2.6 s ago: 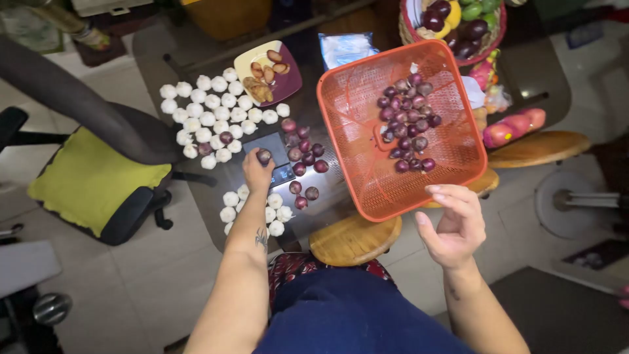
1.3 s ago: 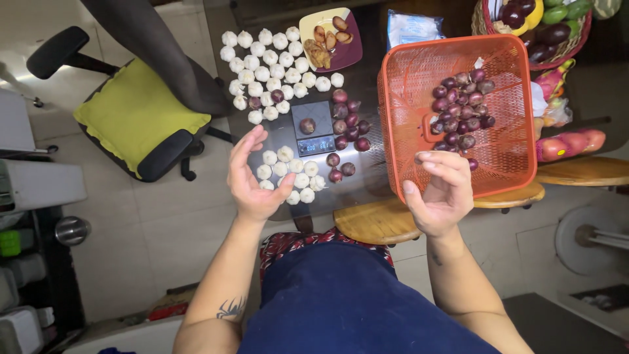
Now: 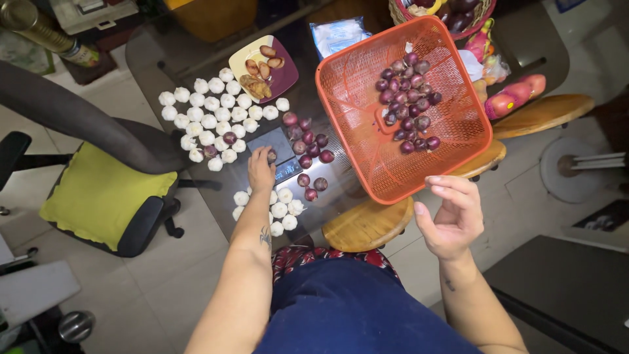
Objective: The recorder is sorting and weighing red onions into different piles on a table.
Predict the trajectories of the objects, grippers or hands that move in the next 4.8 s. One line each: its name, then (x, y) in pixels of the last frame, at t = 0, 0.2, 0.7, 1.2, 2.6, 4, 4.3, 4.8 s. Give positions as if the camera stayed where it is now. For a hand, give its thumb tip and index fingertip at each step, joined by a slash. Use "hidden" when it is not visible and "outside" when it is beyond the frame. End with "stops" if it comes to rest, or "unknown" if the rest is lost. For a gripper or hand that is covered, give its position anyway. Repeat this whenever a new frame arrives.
brownish red onion: (271, 155) (273, 157) (332, 179) (354, 186) (316, 151) hidden hidden hidden
left hand: (272, 166)/(270, 147) (277, 166)/(271, 150) (342, 187)/(332, 161) (357, 213)/(345, 178) (297, 259)/(255, 225) (485, 214)/(469, 165) (503, 224)/(477, 178) (480, 216)/(454, 174)
right hand: (416, 202)/(437, 188) (416, 200)/(439, 187) (375, 199)/(386, 171) (353, 201)/(361, 172) (316, 169)/(319, 145) (448, 127)/(462, 107) (434, 129)/(437, 114) (435, 123)/(443, 106)

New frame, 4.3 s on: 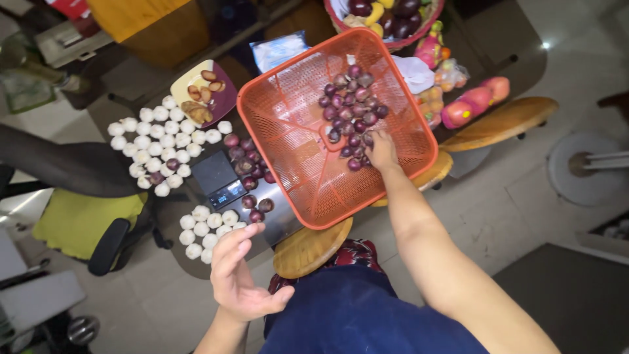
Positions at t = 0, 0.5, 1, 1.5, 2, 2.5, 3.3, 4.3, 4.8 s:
red onion with papery skin: (370, 138) (368, 134) (345, 187) (266, 237) (206, 258) (179, 199) (196, 176) (132, 198) (132, 198)
left hand: (294, 287)/(243, 244) (284, 274)/(240, 234) (274, 264)/(238, 224) (238, 278)/(203, 240) (191, 282)/(154, 261) (180, 213)/(155, 197) (200, 182)/(187, 171) (129, 237)/(65, 215) (117, 262)/(49, 241)
right hand: (367, 148)/(369, 132) (363, 143)/(368, 125) (328, 206)/(349, 181) (241, 259)/(249, 245) (191, 274)/(177, 260) (224, 248)/(211, 243) (247, 270)/(238, 270) (211, 243)/(205, 231) (193, 239)/(187, 224)

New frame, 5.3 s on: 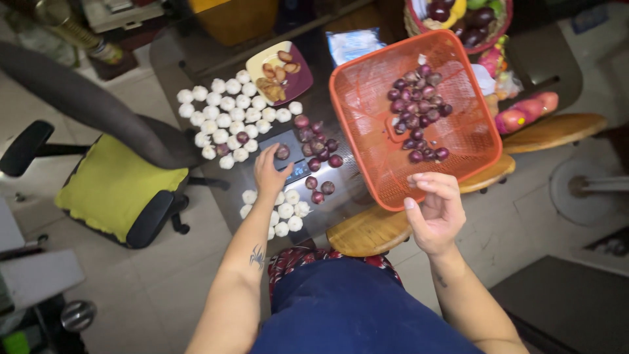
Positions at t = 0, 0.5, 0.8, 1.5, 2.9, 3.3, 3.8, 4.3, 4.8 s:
red onion with papery skin: (282, 151) (281, 147) (285, 146) (314, 126) (309, 129) stops
glossy purple onion: (444, 109) (444, 109) (444, 109) (444, 109) (444, 109) (444, 109) (444, 107) (456, 110) (454, 137)
left hand: (292, 163)/(277, 144) (284, 159)/(280, 140) (289, 155)/(282, 138) (321, 136)/(311, 120) (438, 201)/(426, 151) (464, 224)/(443, 173) (463, 225)/(419, 178) (458, 217)/(423, 174) (436, 202)/(414, 162)
right hand: (407, 198)/(422, 183) (436, 209)/(453, 195) (434, 206)/(450, 192) (460, 212)/(479, 200) (484, 142)/(502, 128) (463, 117)/(472, 102) (448, 113)/(454, 100) (457, 114)/(462, 103) (457, 143)/(470, 124)

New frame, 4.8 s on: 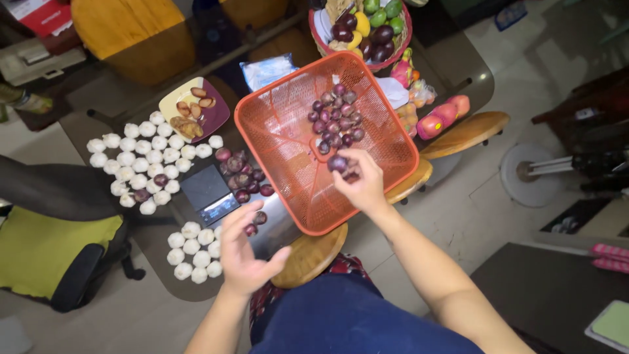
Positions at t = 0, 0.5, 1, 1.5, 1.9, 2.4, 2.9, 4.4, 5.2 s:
glossy purple onion: (338, 164) (290, 223) (222, 228) (192, 198) (191, 189) (177, 193) (177, 193) (198, 189) (189, 239)
left hand: (284, 248)/(248, 214) (285, 247)/(267, 221) (232, 241)/(210, 224) (199, 197)/(189, 197) (200, 190)/(190, 188) (201, 197)/(176, 185) (146, 283)/(89, 244) (198, 194)/(190, 183) (173, 256)/(141, 250)
right hand: (334, 173)/(341, 153) (296, 232)/(300, 205) (257, 227)/(249, 199) (266, 222)/(266, 197) (279, 231)/(280, 205) (267, 231)/(265, 210) (217, 232)/(212, 210) (262, 232)/(261, 218) (179, 259)/(175, 236)

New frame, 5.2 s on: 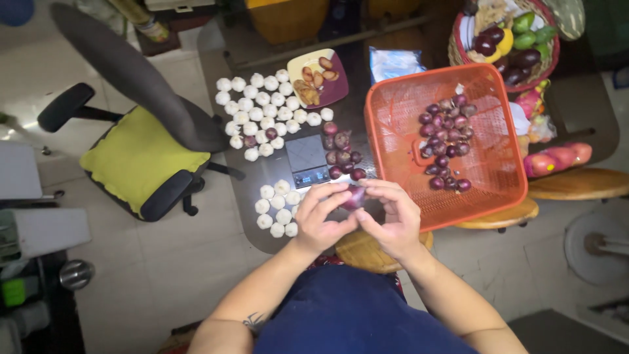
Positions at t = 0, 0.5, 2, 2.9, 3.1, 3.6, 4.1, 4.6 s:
glossy purple onion: (353, 197) (332, 164) (277, 118) stops
pinkish red onion: hidden hidden hidden hidden hidden hidden (504, 146) (482, 177)
left hand: (358, 208)/(347, 193) (326, 219)/(299, 197) (240, 240)/(214, 223) (486, 183)/(490, 163) (494, 170)/(498, 155) (485, 151)/(493, 134) (501, 156)/(503, 139) (480, 186)/(479, 164)
right hand: (358, 212)/(370, 191) (324, 175)/(338, 153) (299, 127)/(306, 102) (607, 279)/outside outside outside outside (577, 224)/(611, 213)

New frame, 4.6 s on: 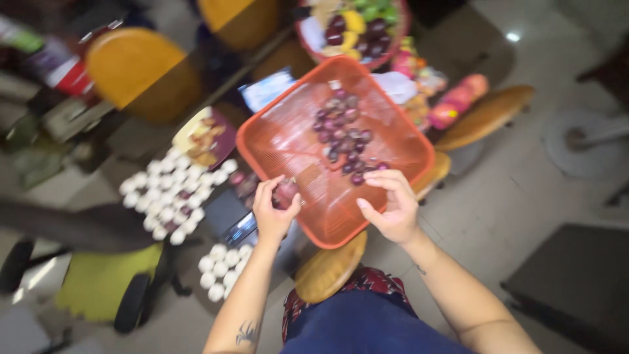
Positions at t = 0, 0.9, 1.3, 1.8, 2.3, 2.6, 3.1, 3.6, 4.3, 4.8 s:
pinkish red onion: (285, 191) (148, 298) (168, 238) (185, 229) (116, 257) (116, 257) (116, 257) (116, 257) (163, 227) (157, 257)
left hand: (298, 196)/(282, 179) (174, 300)/(145, 285) (182, 239)/(167, 230) (199, 232)/(181, 222) (142, 301)/(91, 288) (124, 321)/(62, 314) (128, 320)/(65, 310) (173, 239)/(149, 225) (193, 222)/(182, 211) (201, 243)/(189, 235)
right hand: (360, 201)/(370, 182) (174, 300)/(163, 279) (200, 263)/(192, 246) (216, 263)/(210, 248) (204, 257)/(194, 244) (201, 260)/(192, 248) (199, 269)/(189, 256) (207, 273)/(197, 260) (241, 272)/(233, 260) (233, 265)/(225, 254)

